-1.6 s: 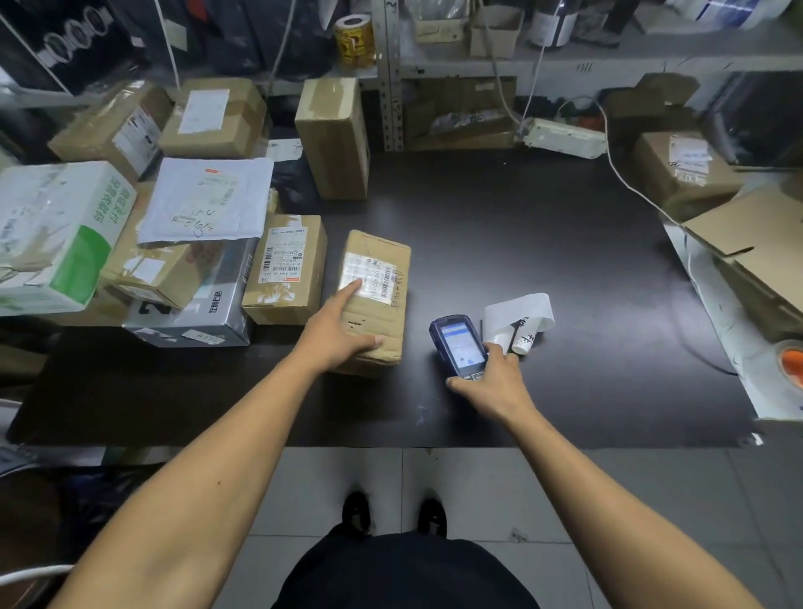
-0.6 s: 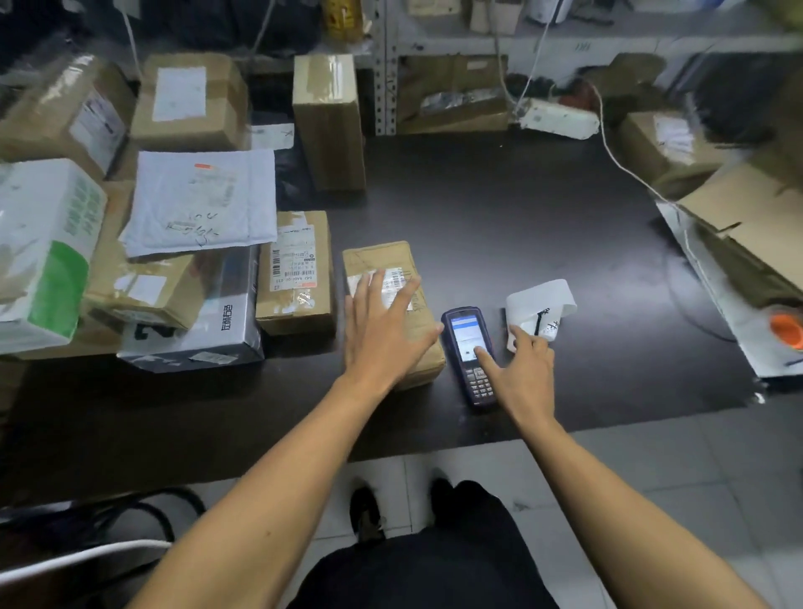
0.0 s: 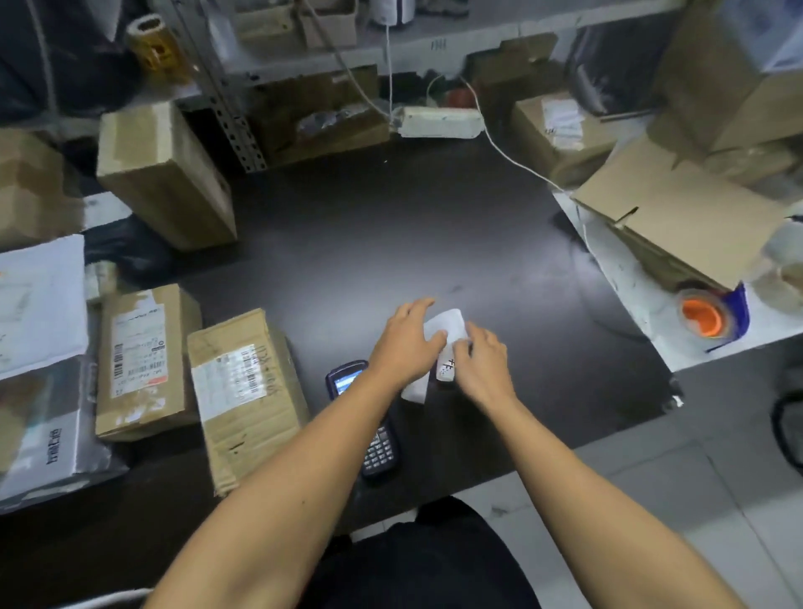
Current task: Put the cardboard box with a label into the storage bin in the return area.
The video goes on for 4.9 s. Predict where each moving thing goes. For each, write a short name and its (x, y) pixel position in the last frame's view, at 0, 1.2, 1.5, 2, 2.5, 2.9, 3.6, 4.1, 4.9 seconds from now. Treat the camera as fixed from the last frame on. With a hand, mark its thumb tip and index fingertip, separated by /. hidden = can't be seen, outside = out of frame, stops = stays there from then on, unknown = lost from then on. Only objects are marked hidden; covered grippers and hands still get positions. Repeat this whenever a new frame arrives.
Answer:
worn narrow cardboard box: (247, 396) (247, 396) (247, 396) (247, 396) (247, 396) (247, 396) (247, 396) (245, 409) (238, 500)
white roll of sticker labels: (442, 345) (426, 362) (427, 357) (424, 354) (431, 351) stops
white return sticker: hidden (442, 331) (448, 324) (447, 306) (310, 366) (257, 415) (254, 427) (250, 438) (252, 542)
left hand: (441, 332)/(430, 298) (420, 343)/(424, 298) (417, 343)/(423, 294) (401, 319)/(390, 289) (291, 362)/(270, 333) (245, 414)/(210, 374) (228, 418)/(194, 376) (241, 454)/(208, 390) (245, 571)/(193, 502)
right hand: (465, 340)/(471, 320) (432, 334)/(442, 329) (456, 323)/(451, 330) (454, 304)/(458, 304) (306, 382)/(319, 358) (260, 406)/(261, 376) (251, 419)/(256, 364) (248, 458)/(245, 380) (254, 540)/(234, 476)

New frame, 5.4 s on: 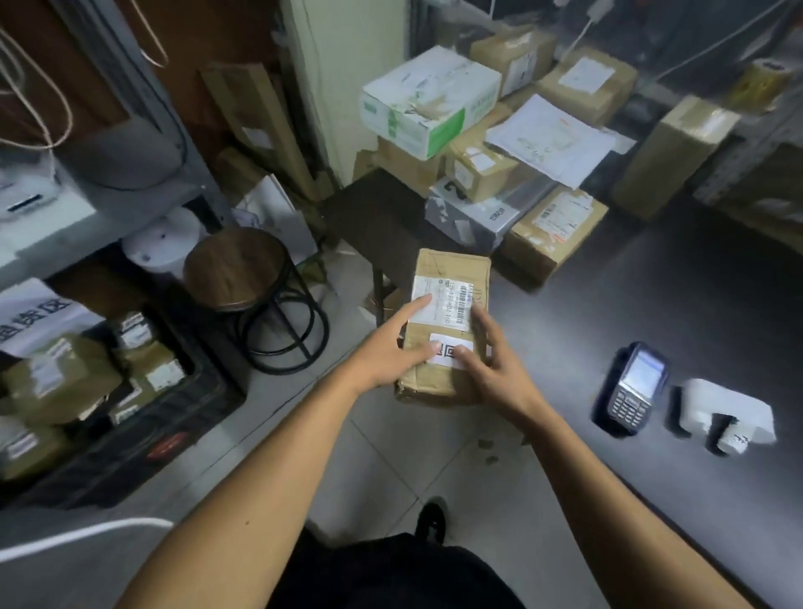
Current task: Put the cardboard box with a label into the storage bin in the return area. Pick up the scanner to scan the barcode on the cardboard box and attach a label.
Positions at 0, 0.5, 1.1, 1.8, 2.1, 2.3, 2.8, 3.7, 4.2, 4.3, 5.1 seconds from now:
worn narrow cardboard box: (447, 324) (152, 376) (17, 389) (31, 359) (96, 370) (119, 372) (141, 373) (129, 379) (129, 379) (129, 379) hidden
white return sticker: (450, 352) (103, 410) outside (27, 330) (96, 347) (119, 351) (141, 354) (96, 355) (52, 356) (52, 356) hidden
left hand: (433, 347)/(428, 299) (139, 400)/(120, 352) outside outside (75, 376)/(49, 387) (103, 381)/(75, 388) (131, 385)/(102, 382) (98, 332)/(89, 309) (216, 287)/(226, 249) (262, 286)/(272, 245) (530, 245)/(536, 209)
right hand: (454, 346)/(470, 301) (159, 392)/(162, 344) (47, 373)/(20, 352) (59, 345)/(83, 309) (114, 366)/(121, 345) (139, 369)/(144, 348) (159, 368)/(160, 346) (113, 317)/(134, 287) (245, 307)/(284, 273) (290, 308)/(335, 276) (560, 282)/(608, 261)

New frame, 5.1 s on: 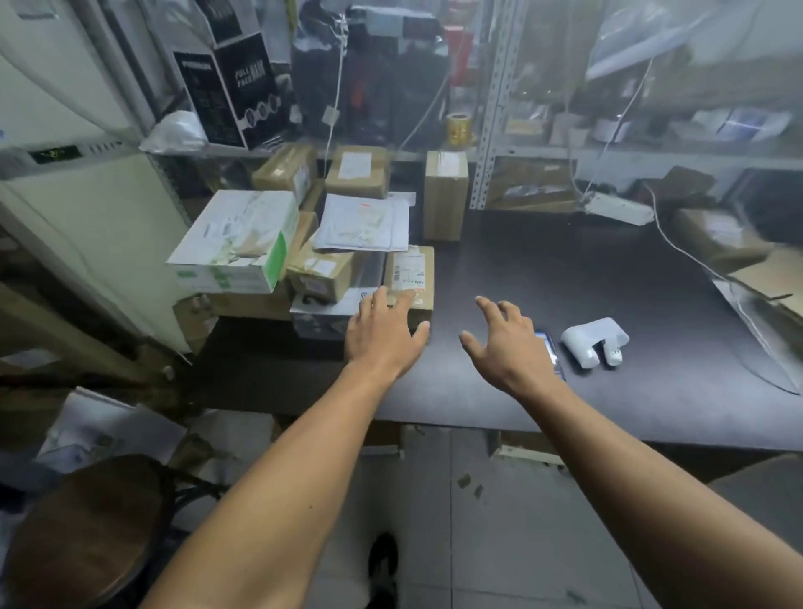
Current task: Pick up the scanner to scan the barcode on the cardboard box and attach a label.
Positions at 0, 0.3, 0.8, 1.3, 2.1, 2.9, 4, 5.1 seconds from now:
wide taped cardboard box: (445, 193) (445, 193) (445, 193) (444, 185) (486, 212) (503, 246) (492, 285) (486, 286)
left hand: (425, 318)/(407, 287) (429, 232)/(418, 206) (449, 170)/(437, 154) (450, 169)/(438, 157) (489, 228)/(495, 189) (507, 272)/(513, 228) (488, 280)/(476, 266) (481, 306)/(489, 284)
right hand: (463, 331)/(481, 295) (467, 254)/(487, 227) (473, 188)/(488, 172) (457, 165)/(465, 157) (501, 225)/(517, 192) (542, 226)/(545, 219) (510, 306)/(495, 279) (528, 368)/(561, 351)

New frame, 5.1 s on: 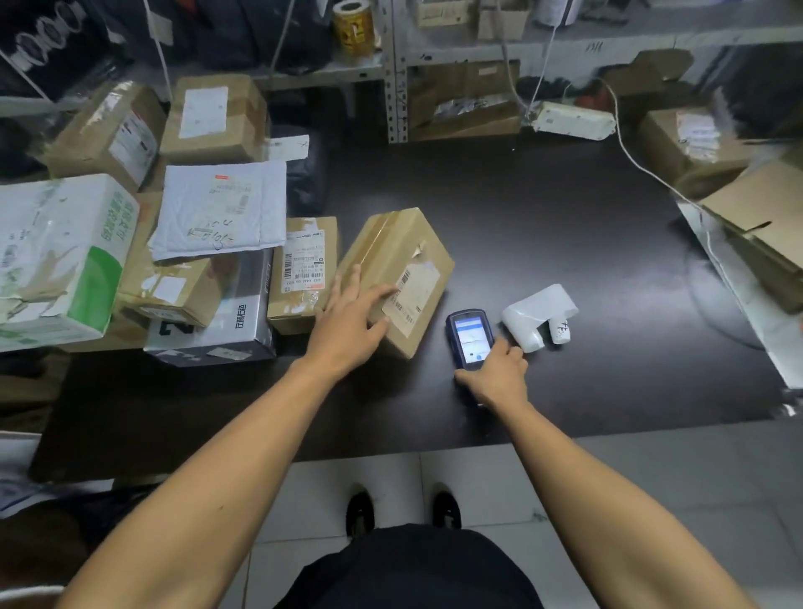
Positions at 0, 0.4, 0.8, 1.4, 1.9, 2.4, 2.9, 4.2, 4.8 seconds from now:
handheld barcode scanner: (473, 352) (468, 328) (476, 334) (486, 333) (476, 357) (473, 361) (479, 368) stops
wide taped cardboard box: (395, 280) (394, 280) (398, 283) (399, 281) (397, 308) stops
left hand: (386, 317)/(395, 283) (385, 319)/(390, 273) (390, 321)/(396, 274) (389, 315)/(377, 270) (391, 348)/(364, 311) (390, 344)/(364, 306) (504, 306)/(503, 280) (522, 304)/(532, 281) (536, 306)/(546, 275)
right hand: (457, 373)/(497, 341) (468, 361)/(483, 308) (482, 363)/(485, 307) (478, 358)/(503, 317) (458, 376)/(496, 351) (452, 370)/(494, 348) (541, 331)/(563, 319) (557, 310)/(551, 303) (551, 303)/(556, 306)

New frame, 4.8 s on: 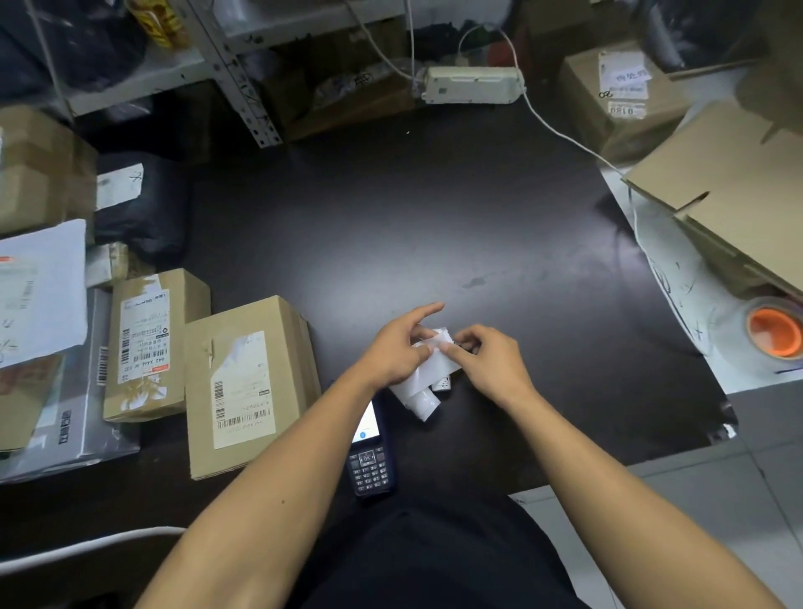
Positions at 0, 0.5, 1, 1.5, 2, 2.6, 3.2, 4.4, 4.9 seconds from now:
wide taped cardboard box: (251, 384) (251, 384) (251, 384) (251, 384) (251, 384) (253, 385) (235, 506) outside outside
white return sticker: (447, 338) (487, 330) (383, 306) (241, 352) (238, 342) (230, 354) (197, 489) outside outside
left hand: (428, 347)/(440, 305) (416, 351)/(425, 306) (350, 283)/(352, 275) (227, 348)/(206, 313) (224, 334)/(190, 306) (228, 412)/(202, 359) (207, 556)/(170, 492) outside outside
right hand: (443, 343)/(453, 342) (503, 324)/(497, 330) (395, 302)/(405, 300) (237, 336)/(252, 310) (246, 324)/(250, 297) (250, 404)/(258, 347) (221, 555)/(222, 480) outside outside

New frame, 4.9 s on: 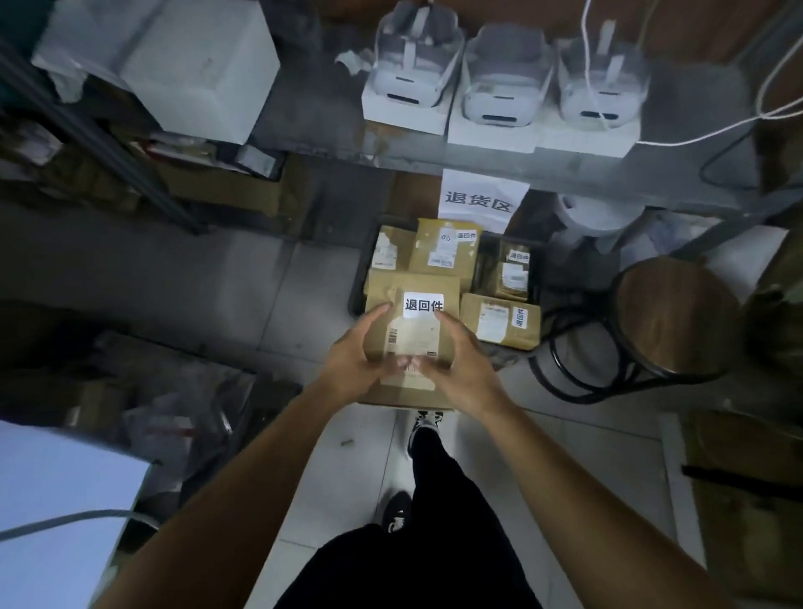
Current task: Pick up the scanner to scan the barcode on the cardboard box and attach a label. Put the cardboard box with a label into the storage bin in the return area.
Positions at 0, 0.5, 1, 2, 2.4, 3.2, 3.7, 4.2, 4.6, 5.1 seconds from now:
wide taped cardboard box: (412, 339) (389, 267) (385, 246) (392, 239) (389, 238) (389, 238) hidden hidden hidden hidden
white return sticker: (424, 305) (395, 236) (390, 224) (397, 219) (399, 222) (399, 222) hidden hidden hidden hidden
left hand: (410, 359)/(387, 304) (382, 274)/(369, 239) (375, 248)/(371, 222) (387, 242)/(379, 213) (425, 233)/(420, 204) (734, 470)/(770, 425) outside outside outside outside
right hand: (415, 356)/(437, 308) (385, 267)/(405, 242) (380, 249)/(398, 231) (394, 242)/(411, 223) (446, 236)/(463, 218) (768, 521)/outside outside outside outside outside

